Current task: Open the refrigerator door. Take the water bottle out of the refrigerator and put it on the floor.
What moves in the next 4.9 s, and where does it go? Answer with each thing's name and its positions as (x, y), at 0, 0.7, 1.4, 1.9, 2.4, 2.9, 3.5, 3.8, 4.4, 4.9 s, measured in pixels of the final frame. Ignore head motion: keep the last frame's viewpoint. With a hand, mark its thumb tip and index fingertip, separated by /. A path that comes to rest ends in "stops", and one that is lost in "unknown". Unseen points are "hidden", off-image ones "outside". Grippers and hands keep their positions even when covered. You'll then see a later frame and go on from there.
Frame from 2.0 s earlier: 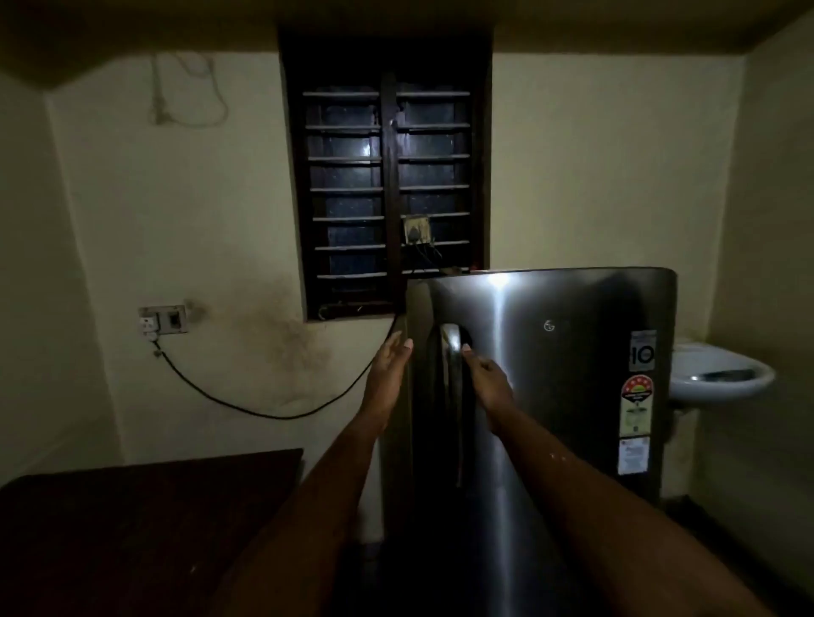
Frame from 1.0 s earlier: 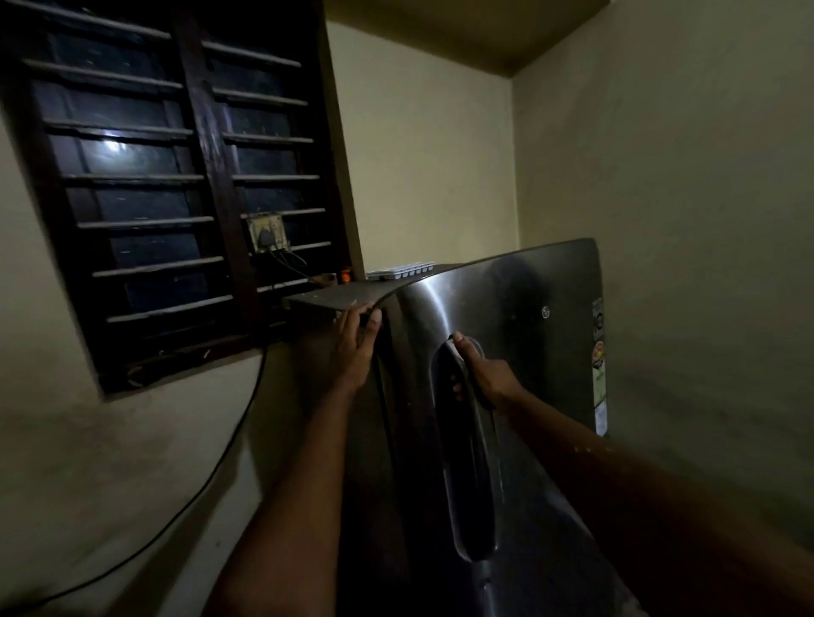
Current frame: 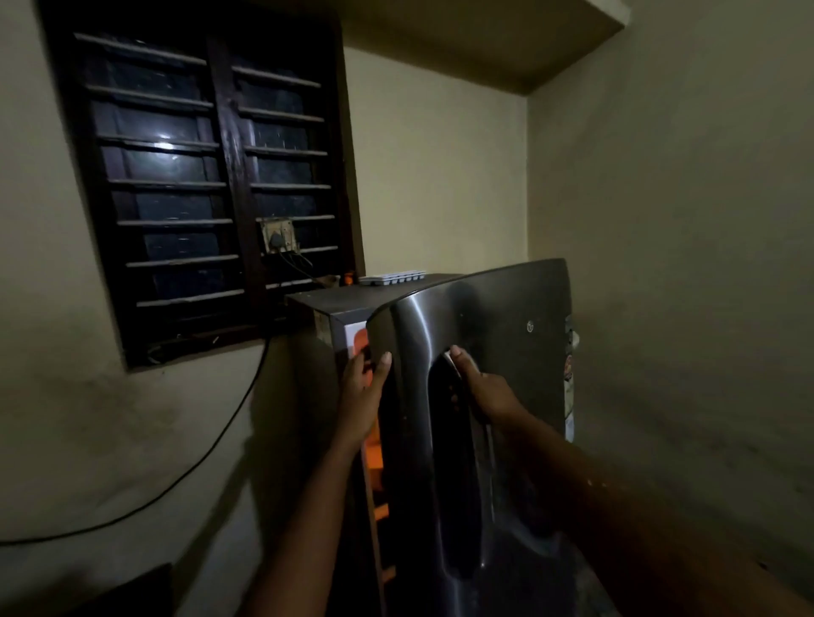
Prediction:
refrigerator door: (477, 445) (647, 534) (727, 513) (722, 496) (686, 464) stops
blue bottle: hidden hidden (695, 513) (695, 513) (695, 513) (669, 498) (677, 500) (670, 495) outside outside
bright green bottle with black cap: hidden hidden (778, 599) (778, 599) (778, 599) (730, 547) (732, 555) (737, 559) outside outside
left hand: (391, 355)/(382, 348) (724, 493)/(664, 428) outside/(813, 524) outside (727, 553)/(721, 525) (695, 512)/(650, 469) (699, 535)/(658, 483) (693, 537)/(657, 479) outside/(774, 585) outside
right hand: (458, 348)/(450, 386) (712, 531)/(726, 474) outside outside outside (719, 502)/(757, 506) (736, 538)/(747, 529) (757, 553)/(765, 536) outside outside

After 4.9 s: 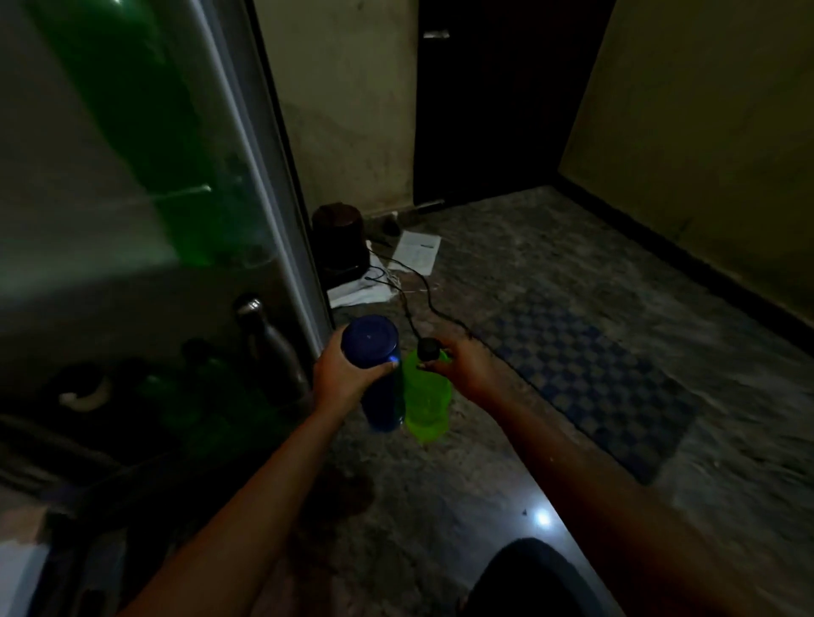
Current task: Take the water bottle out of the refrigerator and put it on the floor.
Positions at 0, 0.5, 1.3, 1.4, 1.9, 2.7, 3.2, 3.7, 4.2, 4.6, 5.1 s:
blue bottle: (376, 373) (399, 387) (399, 381) stops
green bottle with green cap: (229, 401) (229, 401) (229, 401) (229, 401) (229, 401) (229, 396) (213, 396) (205, 420) (395, 429) (468, 420) (479, 377)
stainless steel bottle: (273, 356) (273, 356) (273, 356) (273, 356) (273, 356) (275, 375) (269, 385) (280, 413) (446, 423) (505, 414) (512, 382)
left hand: (399, 369)/(361, 330) (413, 382)/(386, 355) (396, 398)/(379, 385) (379, 408)/(372, 396) (222, 387)/(201, 370) (219, 358)/(202, 346) (213, 368)/(195, 342) (204, 358)/(202, 324) (403, 395)/(413, 378) (484, 402)/(482, 384) (494, 355)/(487, 340)
right hand: (418, 370)/(426, 348) (425, 385)/(429, 369) (432, 400)/(429, 394) (408, 408)/(400, 404) (263, 353)/(265, 330) (251, 347)/(256, 327) (253, 357)/(239, 334) (264, 363)/(233, 323) (444, 383)/(437, 359) (509, 388)/(517, 369) (518, 357)/(525, 343)

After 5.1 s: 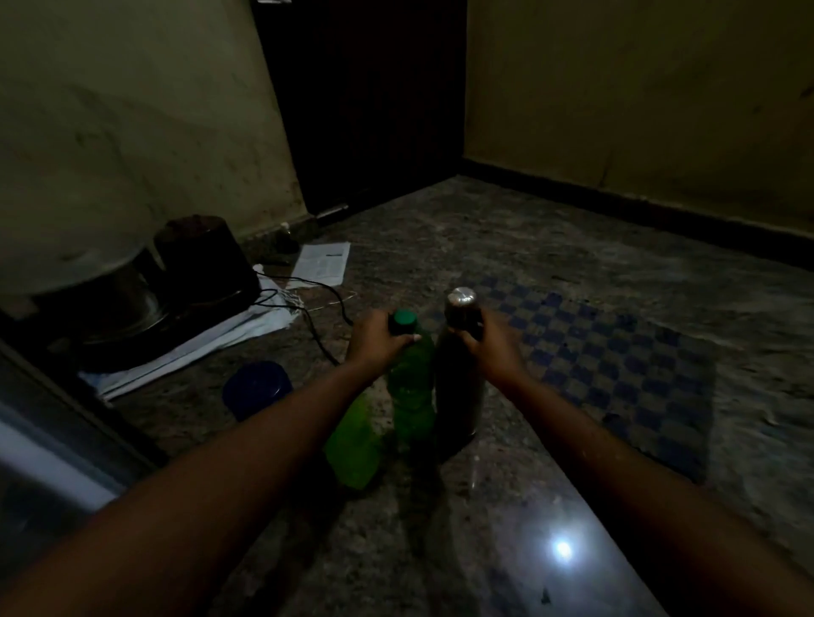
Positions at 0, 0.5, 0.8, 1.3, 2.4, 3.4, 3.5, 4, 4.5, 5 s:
green bottle with green cap: (410, 382) (374, 371) (363, 370) (362, 369) (352, 357) stops
stainless steel bottle: (459, 371) (419, 360) (410, 362) (408, 363) (400, 364) stops
frosted bottle with wide black lid: hidden hidden hidden hidden hidden hidden hidden hidden (240, 567) (273, 529)
green bottle with green cap: hidden hidden hidden hidden outside hidden hidden outside (308, 536) (317, 513)
left hand: (420, 336)/(406, 318) (377, 337)/(365, 315) (372, 337)/(359, 318) (368, 330)/(357, 317) unknown
right hand: (457, 330)/(464, 307) (419, 323)/(426, 301) (402, 326)/(409, 312) (412, 341)/(415, 341) unknown

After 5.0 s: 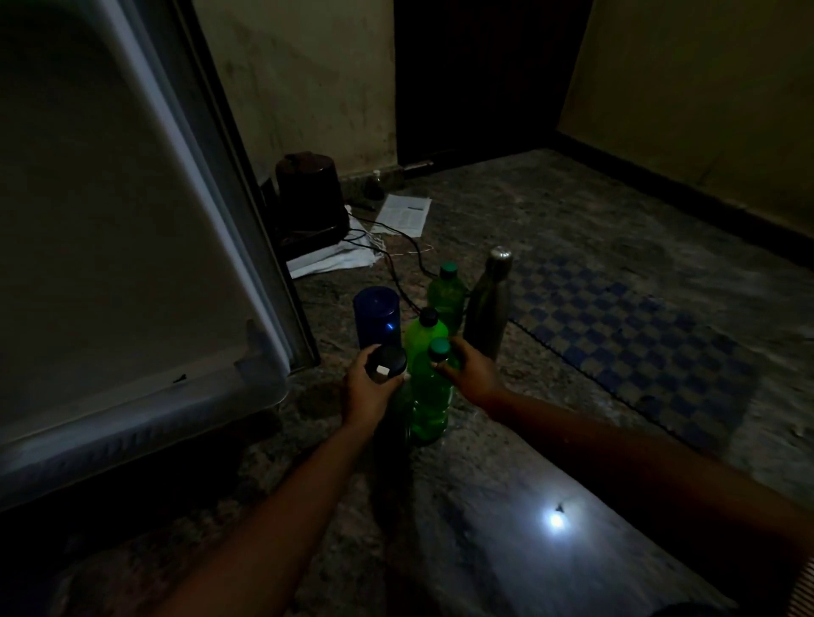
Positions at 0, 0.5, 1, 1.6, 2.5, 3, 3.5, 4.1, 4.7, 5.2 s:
stainless steel bottle: outside outside outside outside hidden hidden hidden hidden outside (462, 349)
green bottle with green cap: hidden hidden hidden hidden hidden hidden hidden hidden (319, 19) (544, 332)
left hand: (403, 378)/(379, 351) (396, 386)/(373, 364) (126, 439)/(119, 414) outside unknown
right hand: (431, 367)/(443, 342) (444, 383)/(443, 378) (221, 397)/(215, 388) outside unknown

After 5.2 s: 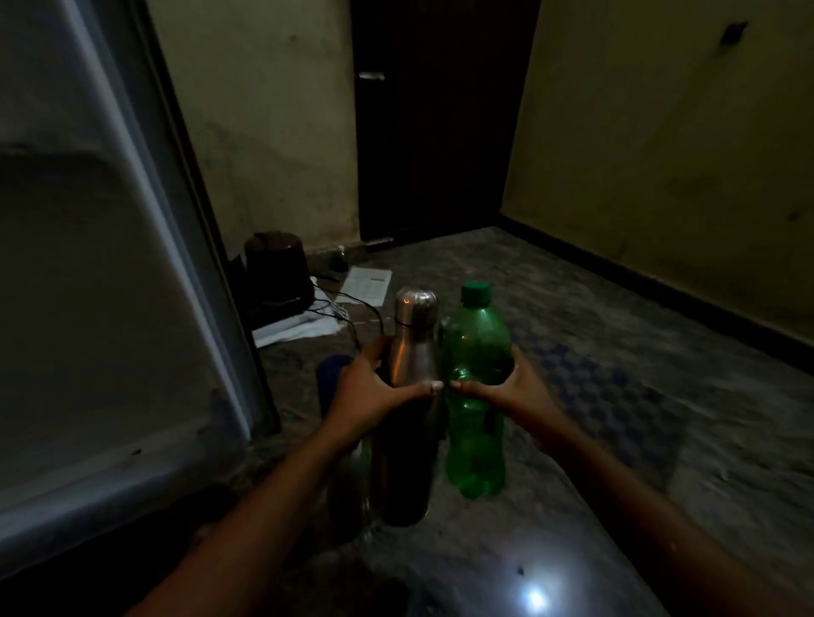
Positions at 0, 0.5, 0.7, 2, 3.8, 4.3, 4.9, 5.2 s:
stainless steel bottle: (407, 410) (441, 452) (446, 462) (444, 448) stops
green bottle with green cap: (477, 392) (483, 454) (487, 461) (484, 478) stops
clear bottle with black cap: hidden hidden hidden hidden hidden hidden outside (113, 193)
left hand: (439, 388)/(411, 339) (463, 448)/(437, 407) (469, 458)/(440, 418) (260, 423)/(261, 400) unknown
right hand: (454, 391)/(473, 350) (466, 463)/(491, 426) (468, 467)/(496, 432) (311, 405)/(299, 396) unknown

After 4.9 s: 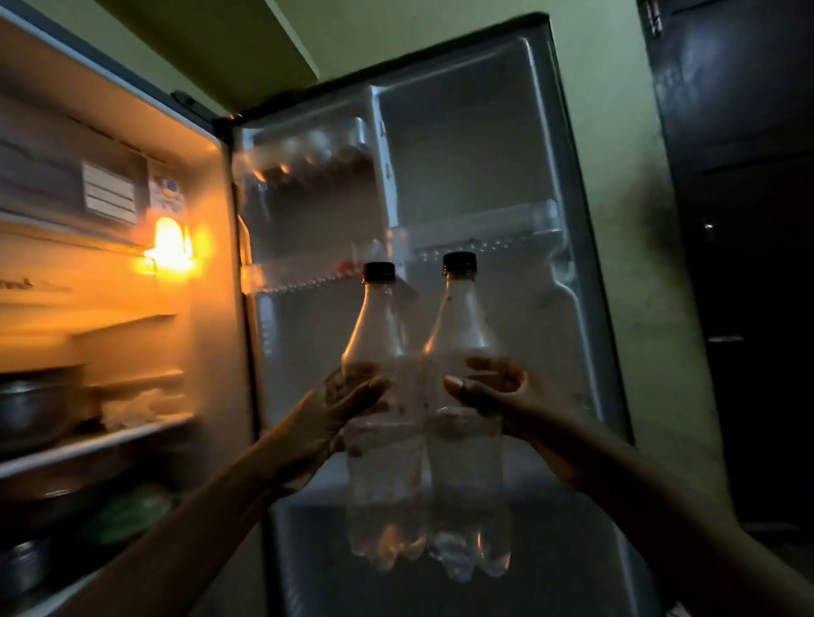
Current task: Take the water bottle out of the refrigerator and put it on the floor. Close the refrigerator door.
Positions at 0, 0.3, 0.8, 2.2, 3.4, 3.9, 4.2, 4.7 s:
refrigerator door: (426, 356) (426, 356) (426, 356) (426, 356) (426, 356) (413, 309) (432, 325) (313, 306)
clear bottle with black cap: (383, 417) (569, 554) outside hidden hidden hidden hidden hidden
clear bottle with black cap: (464, 415) (680, 571) outside hidden hidden hidden hidden hidden
left hand: (405, 394)/(397, 391) (587, 560)/(556, 502) outside unknown
right hand: (468, 419)/(473, 379) (672, 571)/(650, 512) outside unknown

